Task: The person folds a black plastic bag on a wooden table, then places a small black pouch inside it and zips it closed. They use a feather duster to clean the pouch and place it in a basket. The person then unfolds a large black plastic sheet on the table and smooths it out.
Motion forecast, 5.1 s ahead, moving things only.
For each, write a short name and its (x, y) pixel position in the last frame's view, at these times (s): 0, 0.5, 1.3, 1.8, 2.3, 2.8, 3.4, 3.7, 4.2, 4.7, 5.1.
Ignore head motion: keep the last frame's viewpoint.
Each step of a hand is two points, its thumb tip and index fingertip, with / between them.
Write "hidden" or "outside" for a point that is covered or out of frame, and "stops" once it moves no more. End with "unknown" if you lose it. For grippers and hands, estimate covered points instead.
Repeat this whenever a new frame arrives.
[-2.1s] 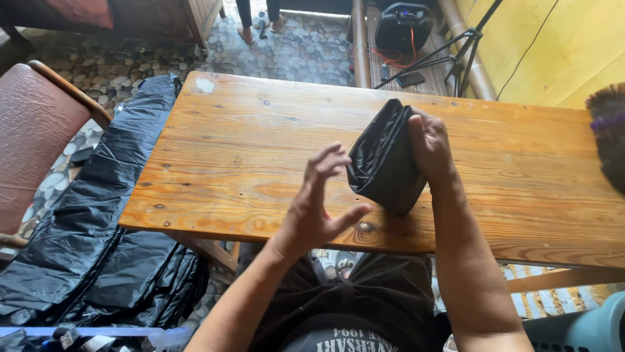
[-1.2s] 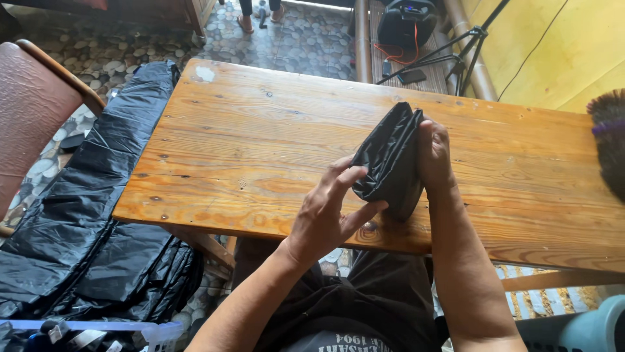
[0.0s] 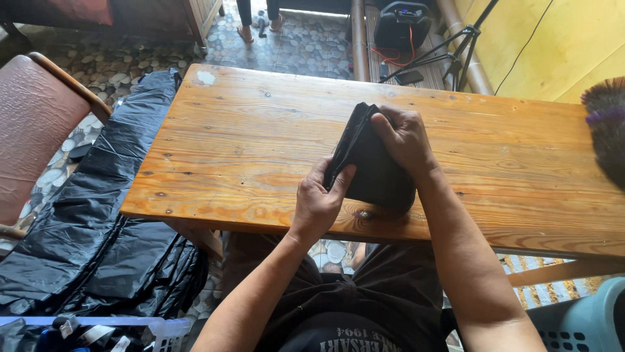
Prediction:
folded black plastic bundle: (371, 162) (372, 170) (370, 164) (355, 147) (349, 138) (353, 133) (354, 139) (354, 142) (340, 150) (336, 153) (338, 158)
left hand: (358, 162)/(354, 164) (366, 158)/(333, 125) (357, 127)/(315, 111) (343, 107)/(335, 120) (325, 95)/(323, 105) (331, 94)/(326, 97) (335, 96)/(327, 109) (333, 98)/(326, 112) (315, 102)/(317, 117) (317, 104)/(310, 115) (338, 122)/(320, 117)
right hand: (373, 114)/(376, 130) (334, 115)/(354, 139) (344, 111)/(353, 128) (375, 96)/(390, 72) (386, 117)/(394, 119) (370, 119)/(386, 118) (393, 105)/(387, 117) (396, 109)/(411, 91) (331, 132)/(336, 111) (331, 131)/(334, 113) (332, 134)/(334, 120)

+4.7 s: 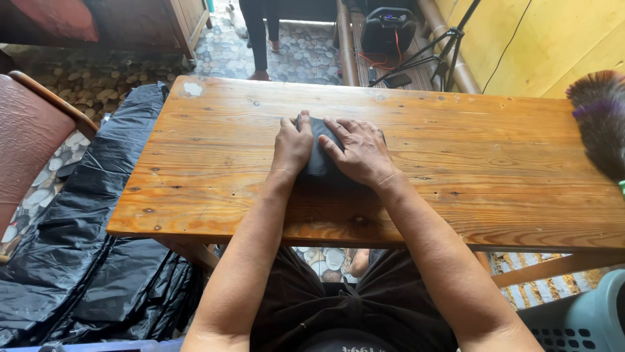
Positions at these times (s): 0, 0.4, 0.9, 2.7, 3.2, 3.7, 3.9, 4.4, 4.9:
folded black plastic bundle: (327, 159) (329, 164) (326, 165) hidden hidden (360, 165) (368, 166) (395, 164) (393, 147)
black pouch with blue zipper: hidden hidden hidden outside outside (95, 285) (137, 215) (249, 151) (289, 118)
left hand: (304, 111)/(298, 122) (327, 127)/(309, 123) (324, 125)/(311, 122) outside outside (65, 255)/(55, 243) (134, 164)/(123, 151) (271, 103)/(265, 93) (313, 80)/(310, 67)

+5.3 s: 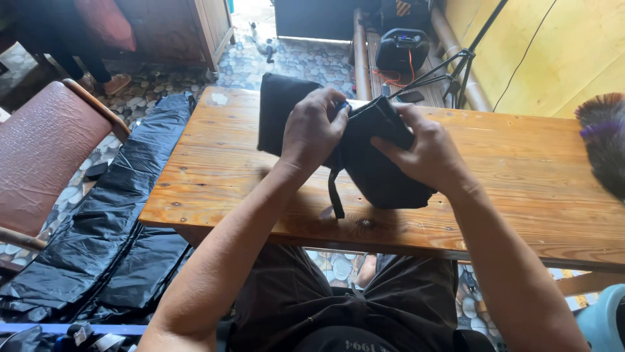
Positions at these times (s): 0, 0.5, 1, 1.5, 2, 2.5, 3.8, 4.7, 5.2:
folded black plastic bundle: (385, 158) (368, 175) (361, 179) (362, 185) (374, 175) (366, 178) (387, 168) (389, 181) (384, 185)
black pouch with blue zipper: (291, 117) (289, 114) (290, 116) (287, 120) (312, 78) (334, 78) (311, 96) (302, 150) (344, 84)
left hand: (346, 110)/(346, 100) (334, 118)/(331, 108) (323, 118)/(325, 117) (333, 129)/(332, 128) (333, 128)/(298, 114) (347, 146)/(333, 140) (358, 179)/(334, 166) (366, 186)/(372, 144) (349, 142)/(329, 123)
right hand: (370, 144)/(382, 111) (355, 147)/(353, 120) (344, 149)/(340, 126) (342, 149)/(340, 128) (362, 139)/(370, 109) (384, 138)/(393, 116) (387, 173)/(403, 153) (388, 188)/(389, 158) (386, 178)/(400, 156)

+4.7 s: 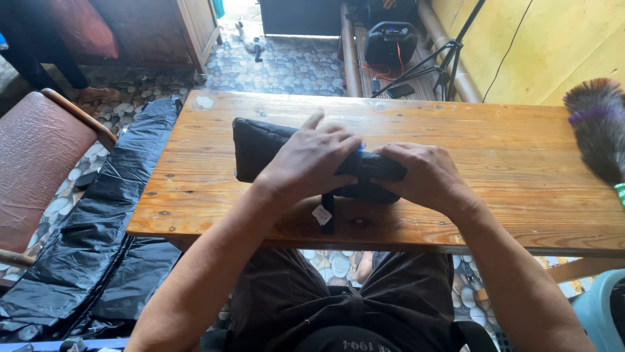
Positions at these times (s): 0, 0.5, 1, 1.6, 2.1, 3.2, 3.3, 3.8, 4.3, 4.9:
folded black plastic bundle: (379, 178) (372, 183) (366, 190) (368, 178) (385, 174) (398, 182) (403, 179) (394, 149) (357, 145) (351, 150)
black pouch with blue zipper: (288, 152) (327, 82) (320, 95) (302, 100) (306, 103) (329, 176) (333, 180) (366, 181) (361, 182) (355, 185)
left hand: (354, 184)/(358, 142) (335, 141)/(314, 122) (347, 158)/(327, 154) (325, 138)/(314, 147) (338, 170)/(335, 163) (378, 197)/(377, 159) (377, 193)/(374, 155) (388, 165)/(370, 148) (354, 153)/(342, 147) (347, 160)/(335, 158)
right hand: (378, 185)/(378, 155) (374, 175)/(388, 152) (362, 176)/(376, 153) (360, 187)/(371, 160) (365, 178)/(375, 167) (383, 201)/(390, 172) (388, 195)/(397, 165) (402, 170)/(383, 152) (382, 183)/(373, 151) (378, 173)/(370, 147)

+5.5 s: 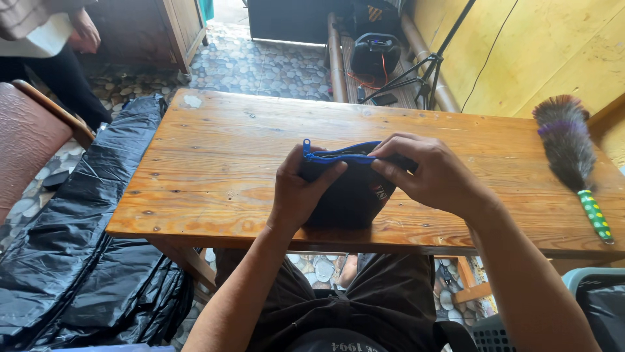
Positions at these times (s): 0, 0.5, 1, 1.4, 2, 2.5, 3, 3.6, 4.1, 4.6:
left hand: (343, 168)/(325, 155) (340, 171)/(322, 157) (342, 173)/(324, 158) (342, 171)/(327, 158) (341, 169)/(327, 163) (342, 175)/(326, 161) (337, 175)/(342, 152) (340, 176)/(336, 166) (345, 170)/(341, 156) (342, 167)/(340, 157)
right hand: (378, 167)/(376, 163) (377, 171)/(377, 166) (376, 173)/(378, 158) (373, 174)/(375, 167) (371, 174)/(366, 163) (367, 166)/(370, 165) (368, 165)/(370, 164) (366, 165)/(363, 155) (363, 166)/(361, 159) (350, 168)/(348, 158)

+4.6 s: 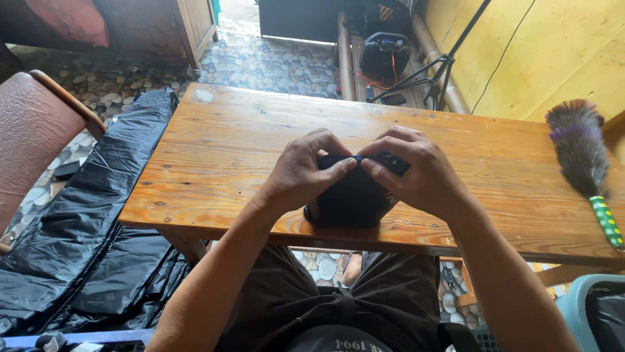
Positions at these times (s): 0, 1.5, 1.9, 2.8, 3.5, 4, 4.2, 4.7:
left hand: (355, 164)/(353, 154) (309, 154)/(321, 154) (314, 156)/(318, 136) (346, 162)/(340, 156) (335, 167)/(329, 167) (331, 161)/(336, 159) (335, 165)/(336, 160) (332, 158)/(332, 144)
right hand: (363, 165)/(361, 155) (366, 164)/(362, 154) (366, 163)/(362, 154) (363, 168)/(358, 153) (314, 168)/(320, 159) (312, 154)/(322, 152) (315, 147)/(324, 151) (339, 141)/(349, 144)

